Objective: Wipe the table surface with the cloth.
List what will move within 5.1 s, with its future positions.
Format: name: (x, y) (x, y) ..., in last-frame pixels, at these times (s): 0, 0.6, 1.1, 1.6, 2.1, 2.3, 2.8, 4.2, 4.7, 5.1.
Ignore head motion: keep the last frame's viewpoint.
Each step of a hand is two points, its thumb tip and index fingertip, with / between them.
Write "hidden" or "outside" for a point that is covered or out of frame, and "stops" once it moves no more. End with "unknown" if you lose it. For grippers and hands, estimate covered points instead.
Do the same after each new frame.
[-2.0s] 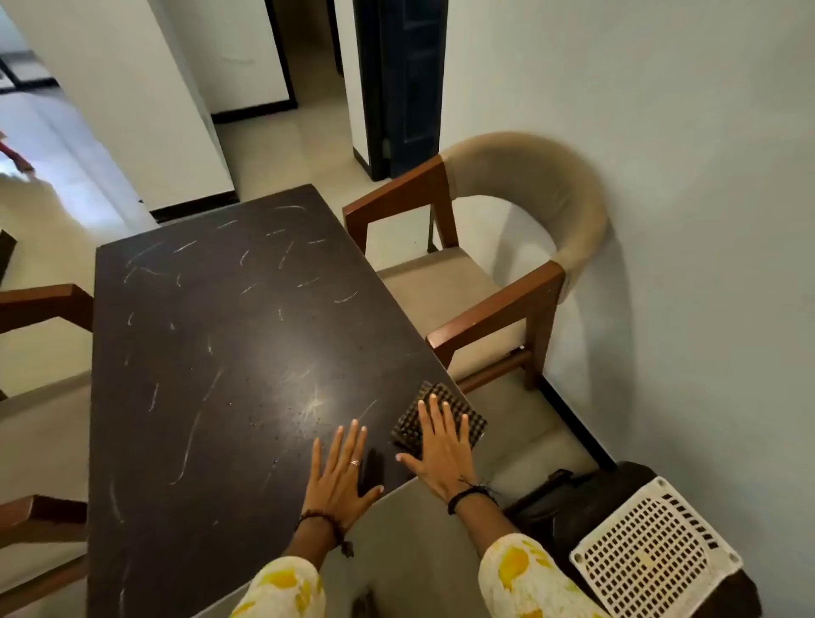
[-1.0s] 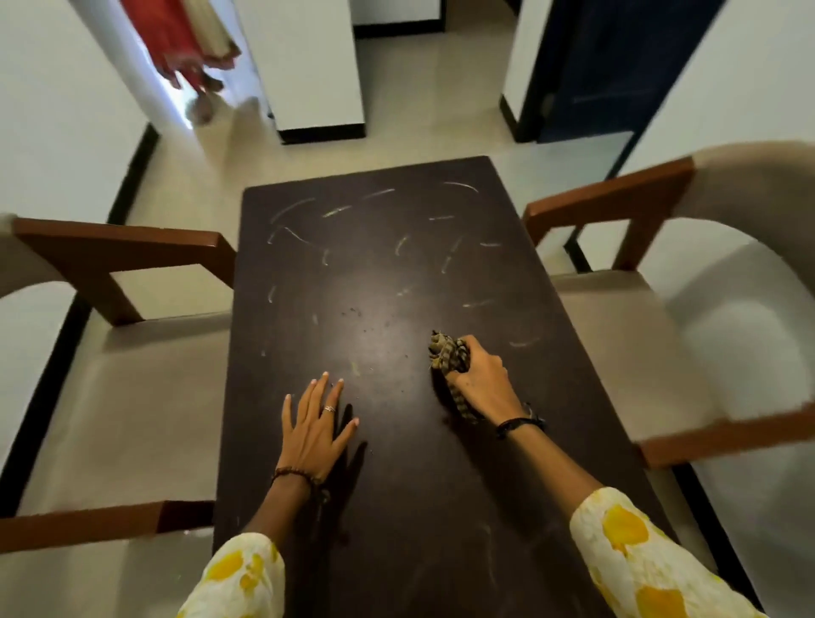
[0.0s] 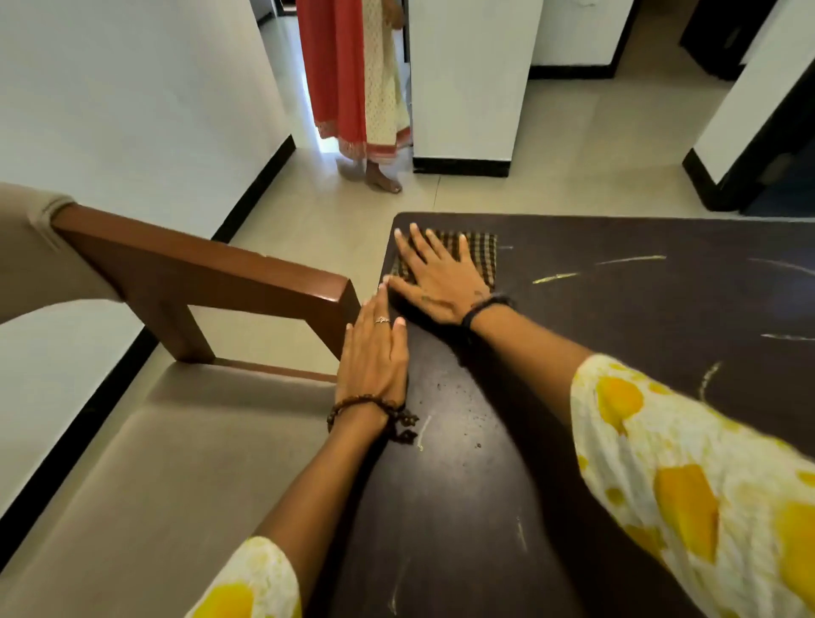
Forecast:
brown checkered cloth: (448, 259) (493, 226) (472, 243) (511, 261) (672, 257) (655, 258) (647, 230) (743, 254) outside outside
left hand: (398, 315)/(381, 276) (403, 323)/(384, 286) (408, 321)/(384, 282) (406, 321)/(385, 286) (524, 294)/(503, 261) (548, 297)/(522, 263) (549, 296)/(517, 261) (701, 303)/(660, 281) (702, 301)/(664, 277) (701, 303)/(665, 275)
right hand: (388, 276)/(398, 229) (432, 230)/(475, 198) (425, 259)/(443, 215) (465, 264)/(480, 229) (625, 263)/(641, 226) (595, 273)/(617, 225) (621, 234)/(625, 200) (697, 264)/(700, 221) (801, 244)/(814, 211) outside

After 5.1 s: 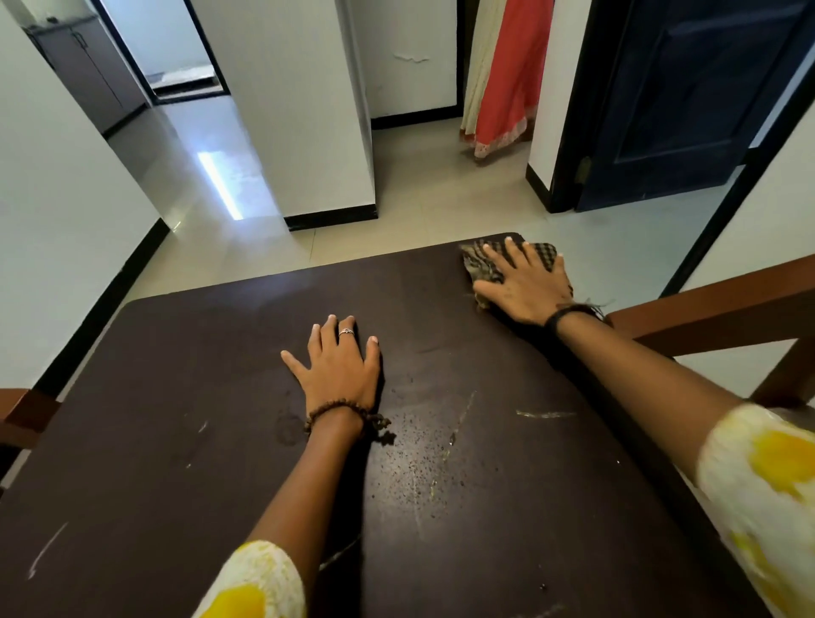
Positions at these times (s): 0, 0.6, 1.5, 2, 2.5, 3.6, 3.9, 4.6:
brown checkered cloth: (512, 269) (515, 273) (113, 356) (96, 395) (107, 400) (395, 332) (518, 318) (570, 374)
left hand: (370, 334)/(350, 313) (242, 416)/(238, 377) (61, 477)/outside (27, 508)/(2, 480) (26, 508)/(3, 478) (304, 447)/(297, 392) (457, 436)/(439, 380) (445, 428)/(436, 386)
right hand: (474, 278)/(487, 243) (465, 277)/(495, 248) (53, 389)/(81, 338) (39, 441)/(51, 385) (46, 449)/(61, 390) (356, 360)/(357, 311) (479, 334)/(485, 288) (526, 398)/(535, 336)

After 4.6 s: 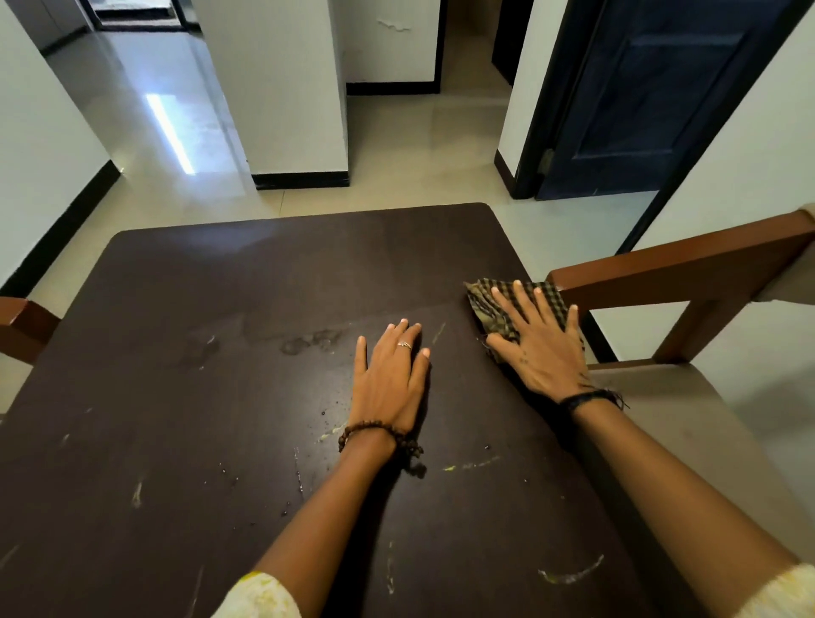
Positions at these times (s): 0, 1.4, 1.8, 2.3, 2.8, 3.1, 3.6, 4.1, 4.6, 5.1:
brown checkered cloth: (520, 312) (224, 328) (101, 344) (79, 357) (271, 339) (216, 360) (346, 329) (530, 352) (538, 350) (375, 378)
left hand: (424, 343)/(417, 314) (42, 428)/(49, 399) outside outside (26, 468)/(9, 428) (23, 472)/(16, 431) (249, 448)/(223, 395) (365, 479)/(339, 428) (351, 479)/(330, 428) (197, 528)/(187, 472)
right hand: (485, 329)/(496, 283) (161, 346)/(206, 292) (20, 381)/(60, 320) (12, 403)/(30, 346) (242, 371)/(249, 318) (154, 388)/(182, 327) (318, 359)/(320, 310) (501, 373)/(509, 323) (510, 370)/(520, 321) (325, 403)/(354, 342)

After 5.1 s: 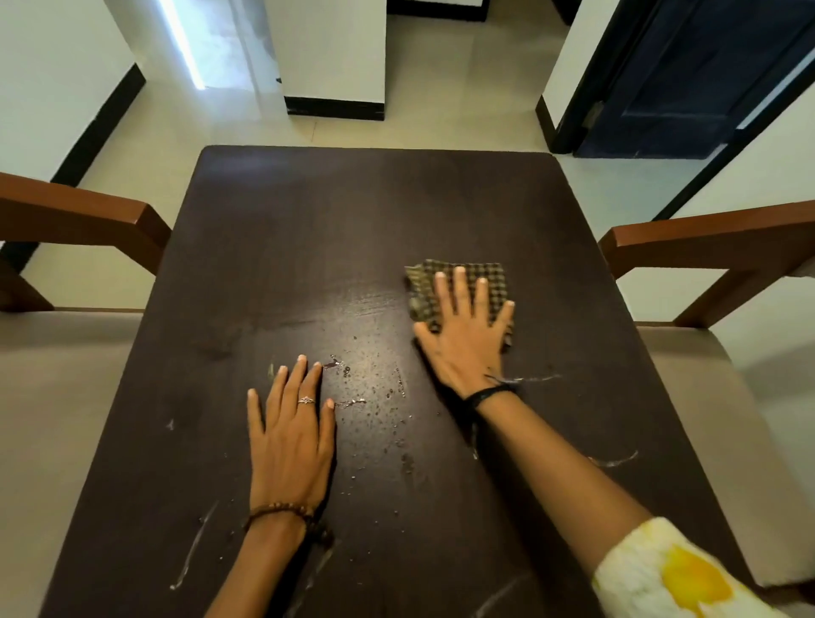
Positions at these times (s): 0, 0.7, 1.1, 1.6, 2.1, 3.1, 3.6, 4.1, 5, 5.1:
brown checkered cloth: (460, 301) (426, 314) (201, 307) (179, 364) (209, 333) (439, 340) (617, 349) (619, 329) (525, 403) (470, 423)
left hand: (326, 398)/(314, 356) (167, 432)/(128, 394) (119, 431)/(96, 389) (87, 444)/(78, 409) (150, 440)/(120, 392) (470, 456)/(441, 403) (507, 462)/(479, 407) (518, 473)/(480, 411) (422, 450)/(402, 397) (380, 471)/(365, 412)
right hand: (416, 317)/(442, 269) (384, 334)/(420, 284) (139, 345)/(180, 280) (135, 420)/(145, 345) (174, 381)/(173, 318) (420, 374)/(413, 319) (593, 376)/(610, 326) (593, 347)/(613, 305) (465, 421)/(512, 364) (410, 452)/(450, 386)

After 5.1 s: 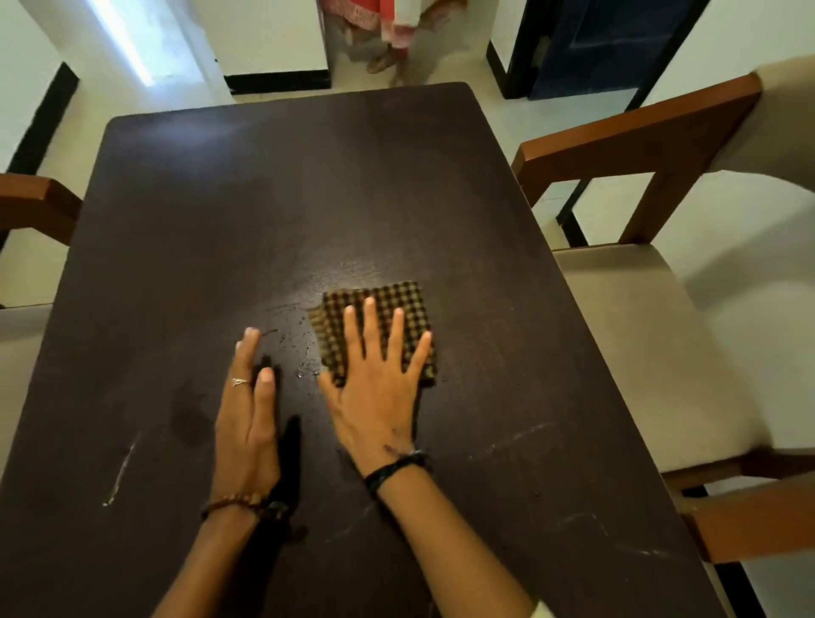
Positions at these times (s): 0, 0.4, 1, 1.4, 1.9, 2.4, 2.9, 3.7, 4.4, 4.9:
brown checkered cloth: (374, 333) (467, 304) (185, 328) (241, 357) (71, 338) (75, 379) (66, 371) (410, 303) (421, 294) (541, 352)
left hand: (267, 370)/(255, 324) (129, 417)/(115, 376) (71, 447)/(54, 400) (24, 443)/(5, 400) outside outside (8, 456)/(24, 446) (333, 449)/(344, 408) (344, 443)/(351, 408) (343, 443)/(347, 410)
right hand: (319, 365)/(350, 301) (442, 327)/(467, 279) (137, 376)/(154, 309) (209, 400)/(243, 332) (17, 393)/(30, 318) (53, 437)/(24, 373) (39, 430)/(12, 369) (402, 341)/(400, 283) (419, 330)/(409, 272) (523, 391)/(541, 325)

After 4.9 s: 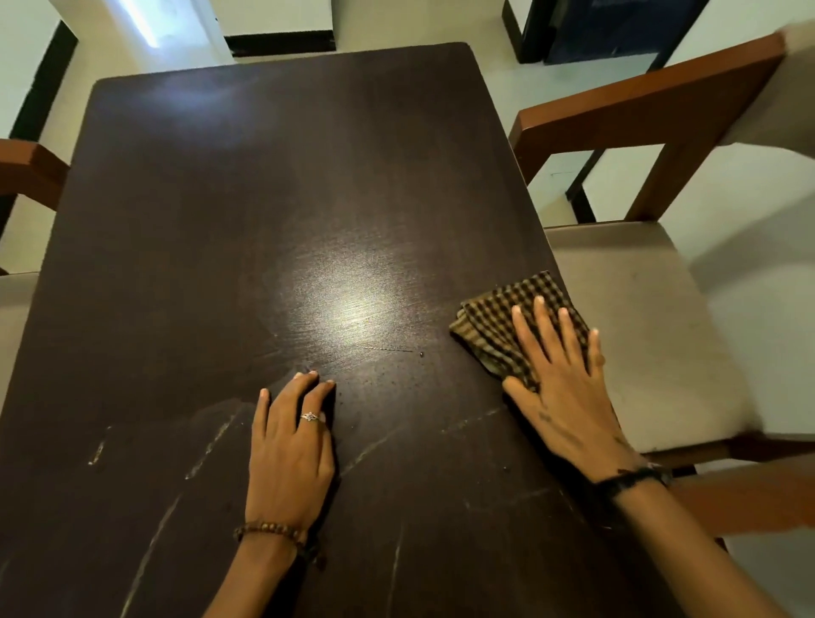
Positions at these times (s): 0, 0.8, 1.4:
brown checkered cloth: (522, 331) (553, 400) (475, 360)
left hand: (318, 415)/(326, 384) (314, 420)/(322, 387) (190, 506)/(197, 461)
right hand: (503, 370)/(523, 303) (514, 440)/(556, 364) (428, 384)/(474, 322)

